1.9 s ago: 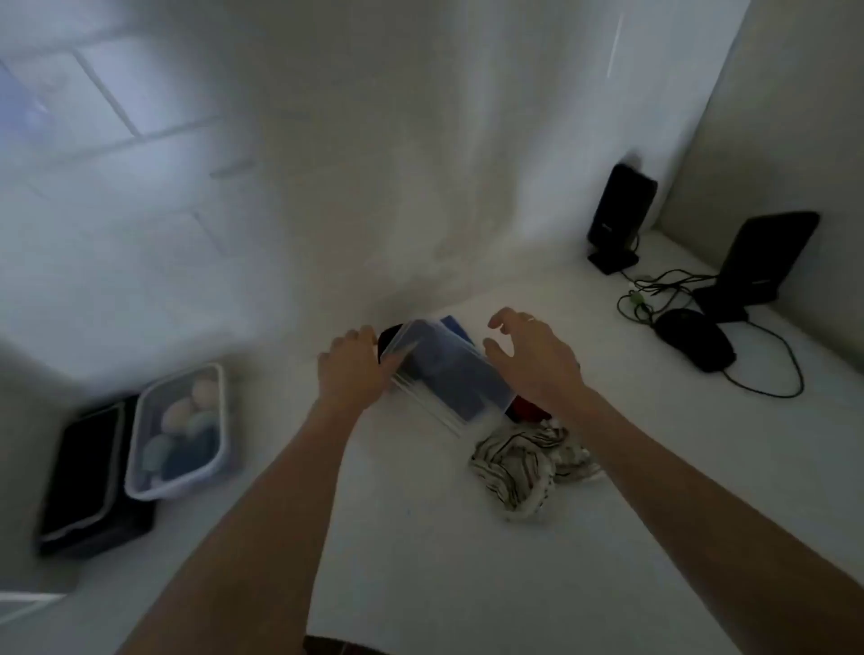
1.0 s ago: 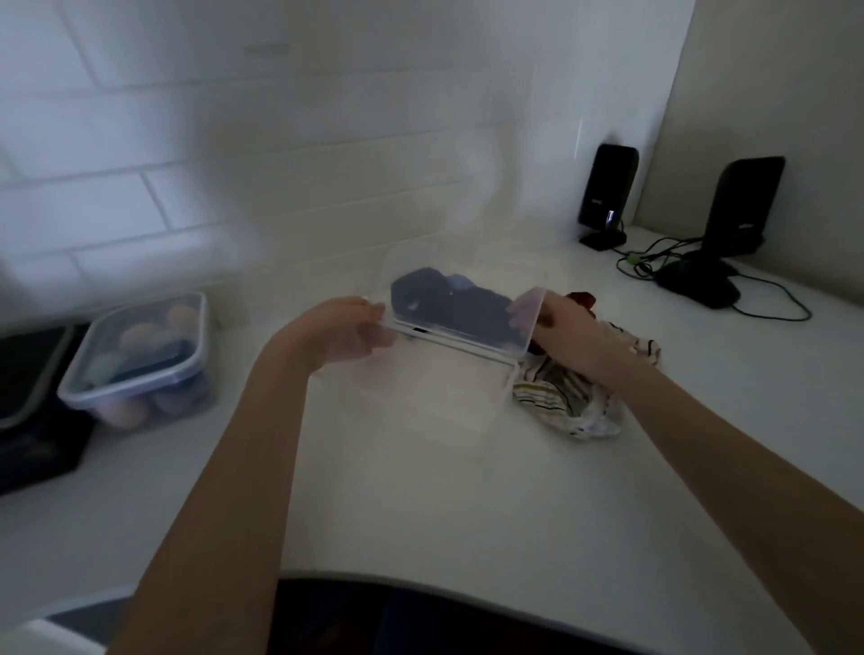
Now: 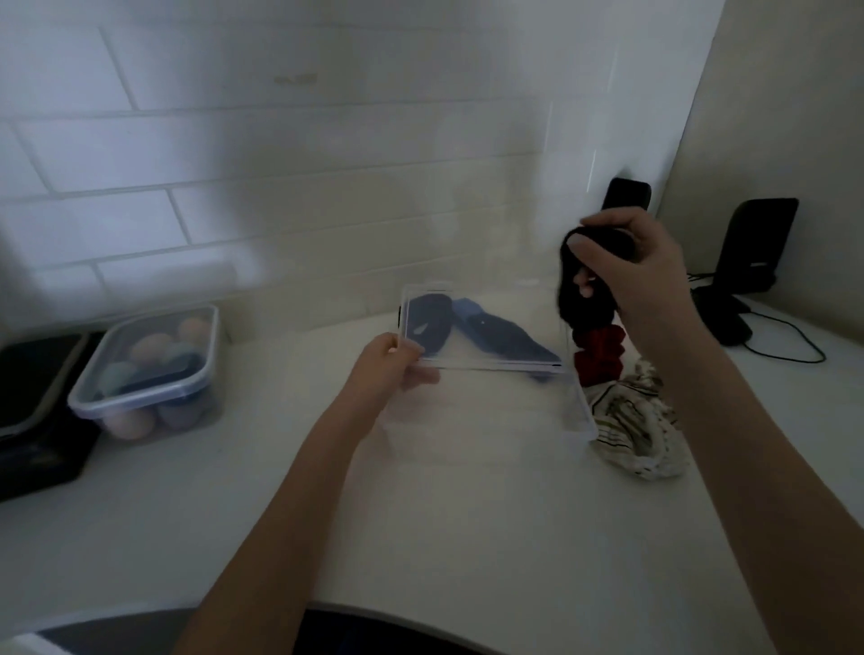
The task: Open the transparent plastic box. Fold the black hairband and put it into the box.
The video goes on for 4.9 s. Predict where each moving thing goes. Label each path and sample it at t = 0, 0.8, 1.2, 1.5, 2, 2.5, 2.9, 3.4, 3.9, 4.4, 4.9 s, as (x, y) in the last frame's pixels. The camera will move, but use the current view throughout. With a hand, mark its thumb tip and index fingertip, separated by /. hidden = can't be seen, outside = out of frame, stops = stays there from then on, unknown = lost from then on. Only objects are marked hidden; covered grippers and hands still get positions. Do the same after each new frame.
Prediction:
transparent plastic box with hinged lid: (483, 389) (509, 387) stops
black fabric hairband: (586, 277) (485, 327) (474, 316) (477, 323) (478, 307) (497, 311) (494, 294) (459, 313) (469, 309) (476, 317) (476, 322)
left hand: (418, 348)/(419, 352) (519, 335)/(505, 294) (493, 323)/(497, 302) (493, 317)/(504, 307) (501, 323)/(492, 335) (495, 314)/(500, 344) (463, 312)/(434, 315) (459, 297)/(475, 303) (469, 322)/(483, 294) (464, 329)/(493, 299) (487, 327)/(496, 313)
right hand: (572, 241)/(584, 226) (494, 285)/(498, 251) (499, 261)/(516, 248) (472, 292)/(488, 265) (465, 308)/(464, 292) (507, 250)/(493, 278) (497, 253)/(484, 290) (460, 354)/(451, 331) (470, 294)/(476, 305) (472, 297)/(487, 276) (476, 284)/(469, 290)

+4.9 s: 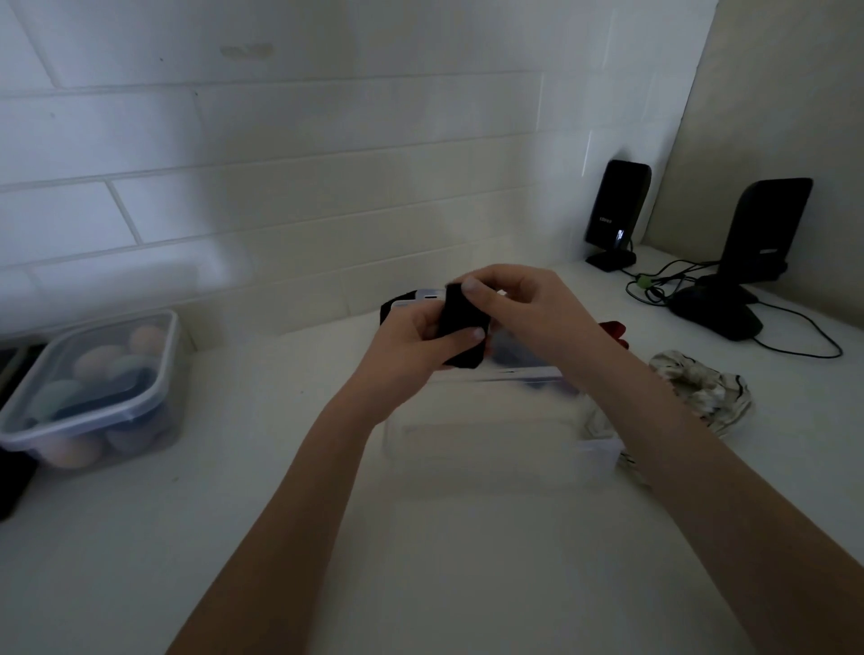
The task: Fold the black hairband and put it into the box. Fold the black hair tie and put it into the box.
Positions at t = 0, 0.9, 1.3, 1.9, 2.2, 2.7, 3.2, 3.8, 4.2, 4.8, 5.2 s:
black fabric hairband: (463, 325) (457, 347) (438, 356) (411, 448) (412, 449) (408, 452) (412, 452) stops
black fabric hairband: (512, 350) (512, 350) (512, 350) (512, 350) (512, 350) (512, 350) (512, 350) (512, 350) (506, 345) (582, 273) (445, 358)
left hand: (476, 332)/(485, 315) (455, 297)/(446, 319) (441, 290)/(433, 322) (428, 303)/(436, 340) (431, 305)/(437, 343) (435, 307)/(439, 347) (434, 309)/(439, 351) (438, 310)/(439, 351) (462, 329)/(431, 365) (487, 347)/(458, 364) (508, 337)/(497, 294)
right hand: (461, 283)/(454, 290) (460, 290)/(453, 290) (447, 350)/(437, 324) (411, 428)/(414, 401) (410, 438)/(402, 398) (397, 439)/(419, 442) (403, 448)/(396, 414) (592, 308)/(582, 304) (541, 353)/(547, 350) (587, 215)/(602, 209) (485, 265)/(462, 265)

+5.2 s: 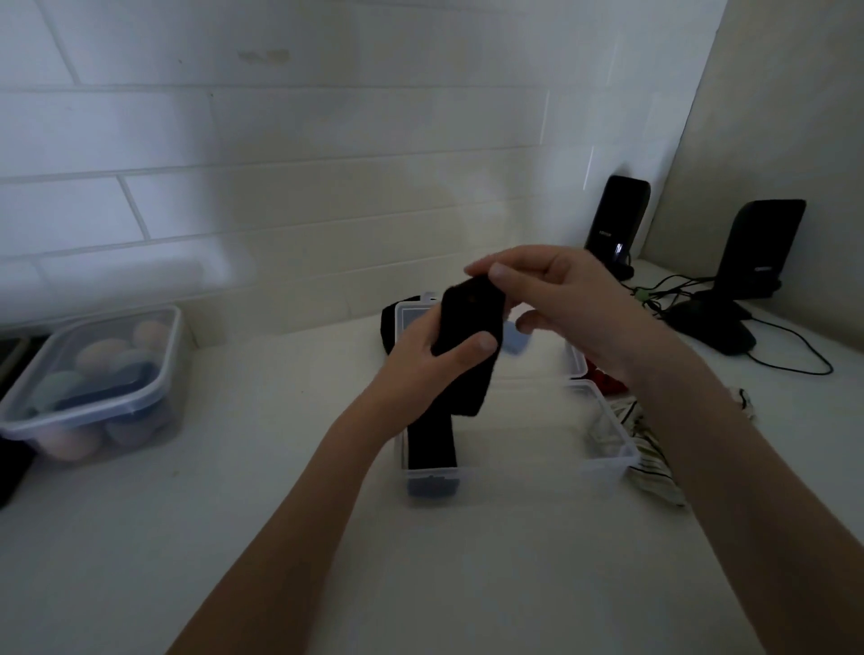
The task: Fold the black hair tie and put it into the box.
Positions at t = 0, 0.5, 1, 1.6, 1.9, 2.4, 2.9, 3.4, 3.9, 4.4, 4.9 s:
black fabric hairband: (468, 344) (457, 321) (477, 306) (469, 338) (467, 338) (470, 329) (473, 327) (476, 320) (483, 324) (486, 416) (482, 459)
left hand: (511, 341)/(499, 300) (469, 317)/(483, 304) (484, 332)/(492, 320) (450, 306)/(490, 307) (484, 327)/(492, 314) (489, 340)/(485, 305) (492, 350)/(488, 318) (490, 351)/(488, 321) (476, 345)/(485, 323) (445, 310)/(458, 336) (461, 327)/(462, 356)
right hand: (489, 271)/(467, 271) (468, 311)/(473, 241) (475, 297)/(473, 267) (499, 323)/(444, 295) (489, 315)/(441, 302) (466, 301)/(454, 291) (467, 297)/(460, 295) (472, 296)/(469, 291) (476, 314)/(474, 294) (486, 425)/(474, 408) (479, 446)/(468, 435)

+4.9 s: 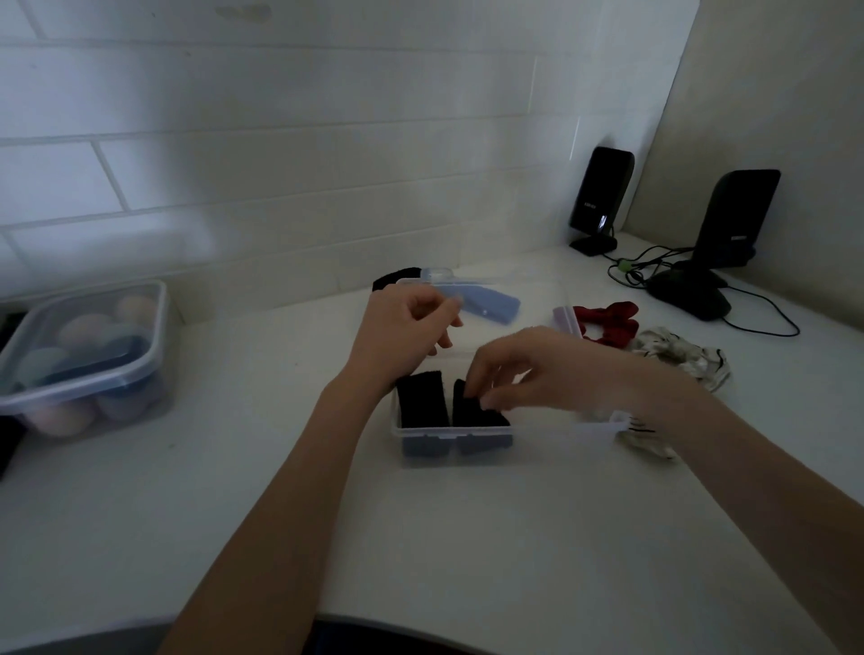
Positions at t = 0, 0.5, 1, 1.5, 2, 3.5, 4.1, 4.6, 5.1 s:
black fabric hairband: (481, 417) (471, 423) (474, 422) (474, 422) (475, 416) (462, 415) (462, 421) (468, 418) (468, 418)
left hand: (455, 295)/(457, 323) (452, 299)/(459, 324) (452, 301)/(460, 324) (445, 287)/(454, 317) (449, 294)/(457, 323) (430, 419)/(462, 390) (432, 415)/(446, 409) (356, 312)/(379, 301) (372, 296)/(361, 290)
right hand: (476, 407)/(464, 397) (464, 414)/(452, 397) (451, 364)/(445, 360) (427, 396)/(424, 385) (454, 406)/(439, 372) (472, 424)/(463, 383) (460, 428)/(457, 394) (503, 354)/(501, 354) (497, 363)/(494, 362)

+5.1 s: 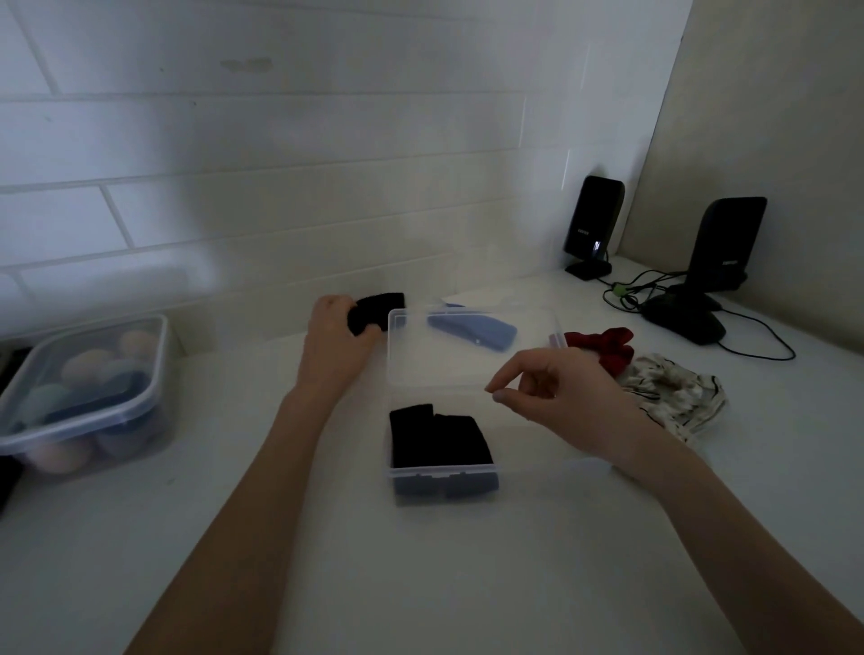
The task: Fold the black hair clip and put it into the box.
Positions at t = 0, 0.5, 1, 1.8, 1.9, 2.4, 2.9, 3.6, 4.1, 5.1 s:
black fabric hairband: (374, 312) (363, 295) (462, 346) (473, 351) (476, 346) (463, 341) (469, 342) (473, 355) (507, 385) (510, 451)
left hand: (369, 326)/(358, 320) (323, 275)/(324, 274) (437, 295)/(447, 276) (450, 302)/(474, 295) (455, 298)/(480, 306) (453, 337)/(473, 306) (460, 327)/(486, 315) (476, 375)/(476, 323) (453, 432)/(495, 353) (443, 411)/(462, 416)
right hand: (493, 395)/(489, 394) (492, 345)/(483, 340) (459, 337)/(450, 346) (477, 348)/(463, 325) (482, 340)/(470, 319) (473, 350)/(458, 318) (478, 351)/(486, 304) (479, 347)/(470, 309) (516, 382)/(509, 356) (519, 460)/(497, 423)

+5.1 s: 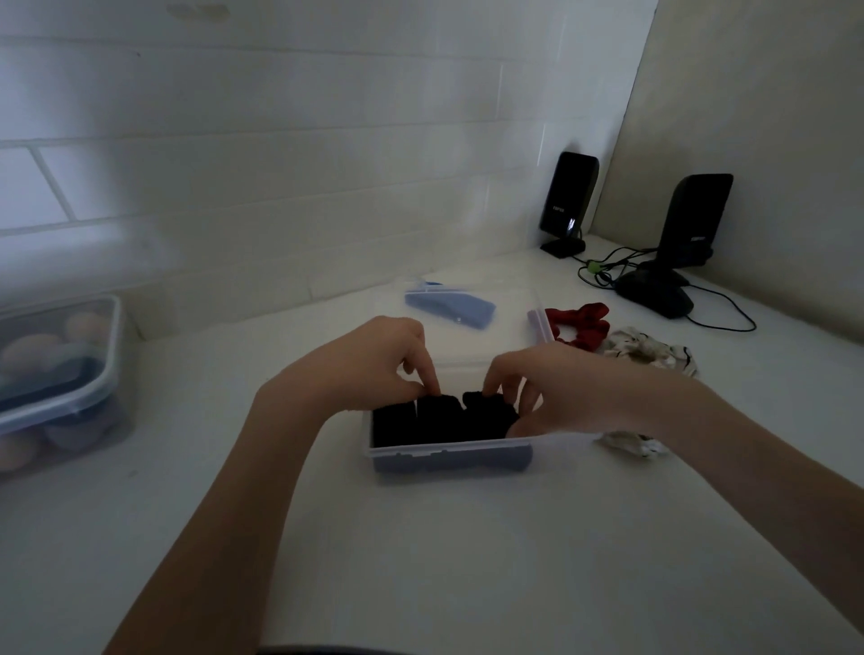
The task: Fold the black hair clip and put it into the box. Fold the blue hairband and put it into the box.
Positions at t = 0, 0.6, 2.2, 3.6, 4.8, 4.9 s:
blue fabric hairband: (452, 305) (452, 305) (469, 304) (488, 272) (478, 319) (480, 321)
left hand: (425, 389)/(446, 393) (447, 427)/(459, 396) (449, 351)/(448, 361) (483, 275)/(487, 282) (487, 346)/(484, 295) (485, 352)/(479, 292)
right hand: (504, 435)/(481, 399) (480, 457)/(467, 422) (496, 316)/(494, 303) (500, 229)/(487, 236) (520, 296)/(484, 285) (508, 290)/(485, 271)

